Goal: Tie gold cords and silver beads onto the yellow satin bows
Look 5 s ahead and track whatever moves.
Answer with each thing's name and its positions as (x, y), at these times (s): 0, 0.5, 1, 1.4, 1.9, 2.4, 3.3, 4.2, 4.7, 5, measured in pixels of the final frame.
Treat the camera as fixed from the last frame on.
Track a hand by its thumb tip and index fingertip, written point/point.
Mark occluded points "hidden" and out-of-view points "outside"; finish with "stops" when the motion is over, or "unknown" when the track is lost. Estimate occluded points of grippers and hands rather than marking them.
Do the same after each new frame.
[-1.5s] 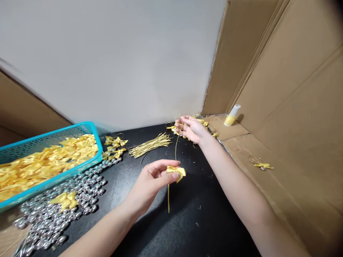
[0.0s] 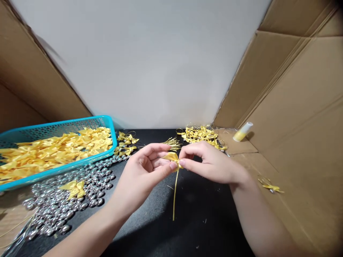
yellow satin bow with silver bead and thread: (173, 159) (175, 162) (177, 166) (178, 162) (180, 167) (178, 167) (180, 168) (180, 164) stops
left hand: (178, 163)/(171, 150) (176, 163)/(172, 152) (180, 169)/(177, 157) (179, 167)/(177, 155) (180, 164)/(181, 169) (174, 164)/(172, 168) (184, 172)/(181, 166) (183, 168)/(180, 159) (182, 165)/(175, 153) (183, 167)/(178, 157)
right hand: (178, 165)/(188, 173) (180, 155)/(176, 157) (171, 159)/(197, 161) (178, 149)/(200, 157) (172, 149)/(196, 157) (171, 151)/(193, 159) (175, 145)/(197, 154) (187, 143)/(205, 158) (185, 144)/(201, 158) (187, 144)/(200, 159)

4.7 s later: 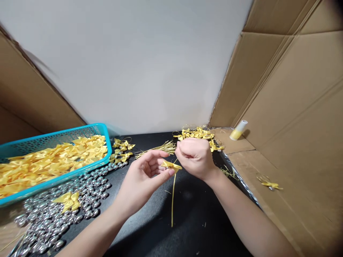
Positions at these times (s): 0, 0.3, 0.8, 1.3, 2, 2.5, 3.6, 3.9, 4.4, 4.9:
yellow satin bow with silver bead and thread: (171, 166) (173, 168) (176, 172) (175, 173) (176, 176) (175, 177) (142, 199) (149, 213) (165, 234) (167, 241)
left hand: (176, 169)/(169, 157) (176, 171)/(172, 161) (176, 170)/(176, 173) (174, 173)/(176, 170) (181, 183)/(182, 171) (181, 181)/(182, 175) (138, 199)/(142, 199) (144, 216)/(151, 214) (157, 247)/(165, 231) (162, 242)/(167, 232)
right hand: (177, 147)/(193, 160) (179, 147)/(193, 162) (175, 149)/(193, 158) (174, 147)/(191, 157) (170, 148)/(189, 154) (178, 147)/(191, 158) (210, 154)/(211, 158) (193, 149)/(194, 150) (169, 145)/(170, 144) (177, 175)/(175, 172)

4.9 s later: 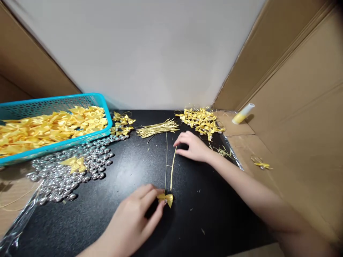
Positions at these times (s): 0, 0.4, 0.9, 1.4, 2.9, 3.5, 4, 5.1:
short gold cord: (173, 168) (175, 176) (175, 160) (171, 145) hidden hidden hidden hidden
short gold cord: hidden hidden hidden hidden hidden (144, 127) (122, 110) (171, 158)
left hand: (162, 200)/(166, 193) (164, 174)/(166, 173) (174, 162)/(175, 162) (167, 145)/(165, 145) (130, 137)/(128, 137) (134, 130)/(134, 133) (103, 111)/(104, 117) (161, 160)/(165, 151)
right hand: (176, 151)/(175, 147) (176, 169)/(179, 169) (185, 156)/(187, 157) (181, 144)/(180, 147) (161, 133)/(160, 134) (161, 133)/(160, 135) (163, 118)/(158, 116) (175, 164)/(189, 174)

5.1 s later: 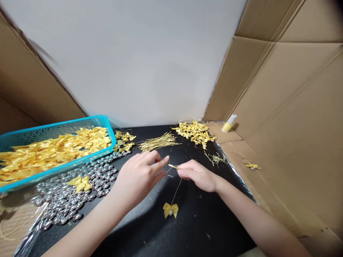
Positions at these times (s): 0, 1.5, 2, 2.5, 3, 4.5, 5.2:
short gold cord: (173, 166) (177, 165) (177, 168) (177, 173) (178, 178) (178, 179) (184, 173)
left hand: (164, 169)/(167, 161) (173, 164)/(170, 165) (177, 169)/(173, 169) (178, 171)/(174, 171) (175, 173)/(177, 170) (177, 173)/(177, 176) (172, 208)/(167, 199)
right hand: (177, 171)/(189, 179) (182, 170)/(181, 169) (181, 171)/(179, 170) (180, 172)/(177, 170) (182, 171)/(178, 167) (181, 172)/(180, 172) (184, 168)/(182, 172)

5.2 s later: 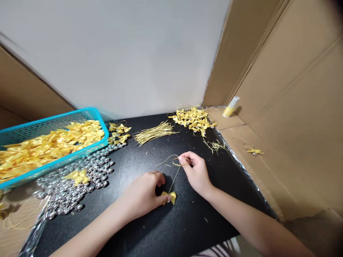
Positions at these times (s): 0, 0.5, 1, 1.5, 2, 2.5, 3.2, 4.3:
yellow satin bow with silver bead and thread: (169, 198) (169, 178) (167, 173) (155, 200) (163, 179) (171, 170) (169, 167) (168, 166)
short gold cord: (180, 162) (182, 172) (179, 186) (172, 176) (163, 124) (176, 126) (178, 174) (174, 176)
left hand: (169, 196)/(164, 188) (175, 181)/(169, 184) (172, 172)/(170, 178) (162, 190)/(154, 203) (171, 174)/(170, 183) (174, 167)/(177, 174) (172, 169)/(176, 170) (174, 172)/(173, 171)
right hand: (179, 157)/(179, 162) (175, 168)/(175, 172) (176, 180)/(175, 184) (164, 179)/(166, 182) (156, 119)/(158, 121) (174, 129)/(174, 130) (178, 167)/(177, 170) (175, 168)/(172, 172)

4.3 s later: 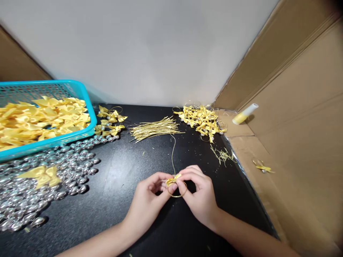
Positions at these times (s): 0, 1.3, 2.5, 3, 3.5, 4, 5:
yellow satin bow with silver bead and thread: (174, 180) (175, 179) (172, 186) (172, 186) (170, 181) (169, 182) (167, 176)
short gold cord: (177, 190) (180, 190) (172, 191) (169, 190) (165, 186) (165, 189) (161, 182)
left hand: (178, 185)/(175, 182) (177, 182)/(174, 183) (176, 187)/(162, 184) (174, 188)/(160, 182) (173, 180)/(158, 178) (173, 183)/(158, 181) (171, 177)/(155, 176)
right hand: (180, 181)/(176, 186) (181, 181)/(178, 185) (177, 181)/(170, 178) (181, 186)/(179, 195) (180, 208)/(182, 207) (176, 178)/(177, 184) (205, 242)/(213, 256)

